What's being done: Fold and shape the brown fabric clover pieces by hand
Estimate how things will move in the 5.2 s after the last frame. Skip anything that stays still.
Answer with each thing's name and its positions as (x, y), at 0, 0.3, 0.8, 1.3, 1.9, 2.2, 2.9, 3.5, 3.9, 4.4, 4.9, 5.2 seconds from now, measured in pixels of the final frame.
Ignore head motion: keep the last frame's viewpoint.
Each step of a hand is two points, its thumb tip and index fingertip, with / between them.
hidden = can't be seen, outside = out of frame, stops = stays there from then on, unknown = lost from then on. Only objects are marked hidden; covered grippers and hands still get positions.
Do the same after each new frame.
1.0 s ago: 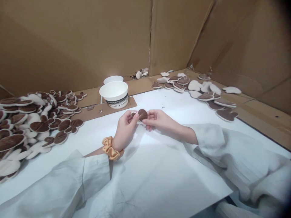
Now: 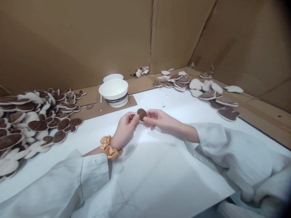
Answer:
brown bunny-shaped fabric piece: (140, 115) (143, 119) (146, 121) (142, 113) (143, 117) (143, 121) (143, 120) (145, 121) (143, 120) (144, 118) stops
left hand: (140, 115)/(140, 121) (142, 117)/(140, 121) (143, 118)/(139, 124) (138, 112)/(139, 114) (139, 114)/(141, 115) (142, 117)/(143, 118) (141, 115)/(141, 116) (145, 120)/(144, 118) (142, 119)/(143, 116) (142, 119)/(141, 113) (142, 118)/(142, 113) (144, 117)/(143, 114)
right hand: (143, 118)/(142, 120) (145, 114)/(147, 118) (146, 113)/(148, 119) (146, 112)/(147, 116) (145, 119)/(141, 106) (145, 114)/(144, 114) (143, 118)/(146, 119) (148, 119)/(150, 120) (145, 121)/(142, 114) (143, 120)/(148, 115) (143, 123)/(143, 117) (142, 121)/(143, 117)

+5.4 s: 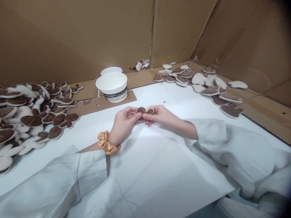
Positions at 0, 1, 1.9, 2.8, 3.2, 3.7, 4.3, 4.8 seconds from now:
left hand: (144, 113)/(142, 111) (142, 113)/(140, 113) (143, 114)/(141, 120) (142, 115)/(140, 122) (141, 113)/(138, 121) (142, 115)/(140, 106) (142, 117)/(143, 111) (141, 115)/(143, 106)
right hand: (142, 116)/(144, 118) (142, 118)/(145, 118) (143, 117)/(147, 119) (144, 110)/(148, 115) (145, 112)/(145, 109) (146, 116)/(146, 111) (145, 118)/(148, 110) (144, 115)/(145, 106)

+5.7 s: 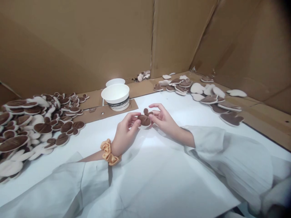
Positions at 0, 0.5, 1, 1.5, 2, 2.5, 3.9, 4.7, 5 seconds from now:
brown bunny-shaped fabric piece: (145, 119) (142, 120) (142, 123) (143, 126) (143, 128) (145, 128) (145, 128) (145, 127) (144, 122)
left hand: (141, 121)/(141, 115) (142, 122)/(138, 119) (140, 126)/(141, 127) (142, 127)/(144, 128) (142, 127)/(144, 128) (143, 127)/(145, 127) (142, 128)/(144, 128) (143, 125)/(144, 127) (142, 121)/(141, 126)
right hand: (148, 115)/(150, 109) (144, 126)/(143, 117) (144, 127)/(142, 122) (144, 125)/(144, 127) (143, 122)/(145, 126) (144, 123)/(146, 127) (145, 124)/(147, 128) (144, 120)/(147, 124) (143, 127)/(146, 119)

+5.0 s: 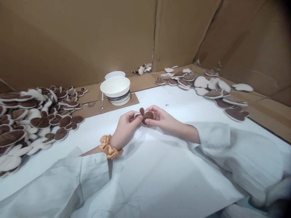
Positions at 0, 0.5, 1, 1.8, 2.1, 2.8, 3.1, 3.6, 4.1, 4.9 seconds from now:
left hand: (143, 116)/(142, 120) (144, 117)/(144, 118) (145, 119)/(145, 120) (144, 116)/(145, 115) (143, 115)/(145, 117) (145, 118)/(143, 119) (144, 118)/(142, 119) (142, 117)/(142, 112) (144, 117)/(142, 116) (145, 121)/(145, 120)
right hand: (145, 121)/(148, 114) (146, 117)/(148, 116) (146, 119)/(147, 116) (147, 118)/(147, 115) (147, 118)/(148, 115) (149, 117)/(151, 117) (151, 118)/(152, 120) (149, 115)/(149, 109) (148, 120)/(147, 114) (147, 121)/(152, 120)

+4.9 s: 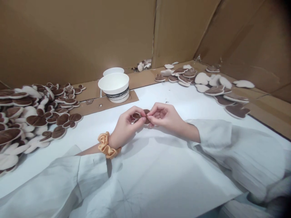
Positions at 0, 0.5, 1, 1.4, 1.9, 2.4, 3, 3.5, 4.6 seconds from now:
left hand: (145, 118)/(145, 118) (144, 118)/(142, 118) (144, 115)/(141, 114) (145, 114)/(146, 110) (144, 115)/(147, 108) (147, 115)/(147, 108) (142, 112)/(146, 106) (144, 114)/(146, 111) (144, 115)/(143, 113)
right hand: (147, 118)/(152, 118) (147, 119)/(150, 116) (147, 119)/(153, 117) (148, 118)/(154, 117) (148, 117)/(154, 117) (147, 119)/(153, 118) (148, 115)/(155, 116) (147, 118)/(153, 118) (145, 123)/(149, 110)

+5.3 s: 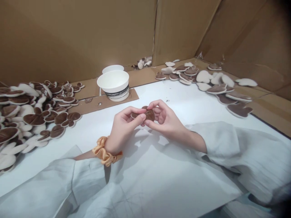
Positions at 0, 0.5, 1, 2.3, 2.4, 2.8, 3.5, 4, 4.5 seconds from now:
left hand: (146, 115)/(145, 112) (146, 117)/(144, 110) (147, 121)/(147, 119) (145, 118)/(142, 116) (144, 118)/(139, 111) (141, 112)/(136, 104) (144, 114)/(139, 112) stops
right hand: (145, 123)/(149, 110) (146, 123)/(150, 110) (145, 112)/(149, 120) (149, 109)/(148, 113) (148, 114)/(147, 109) (145, 116)/(146, 114) (146, 112)/(147, 116) (144, 115)/(147, 116) (145, 115)/(147, 118)

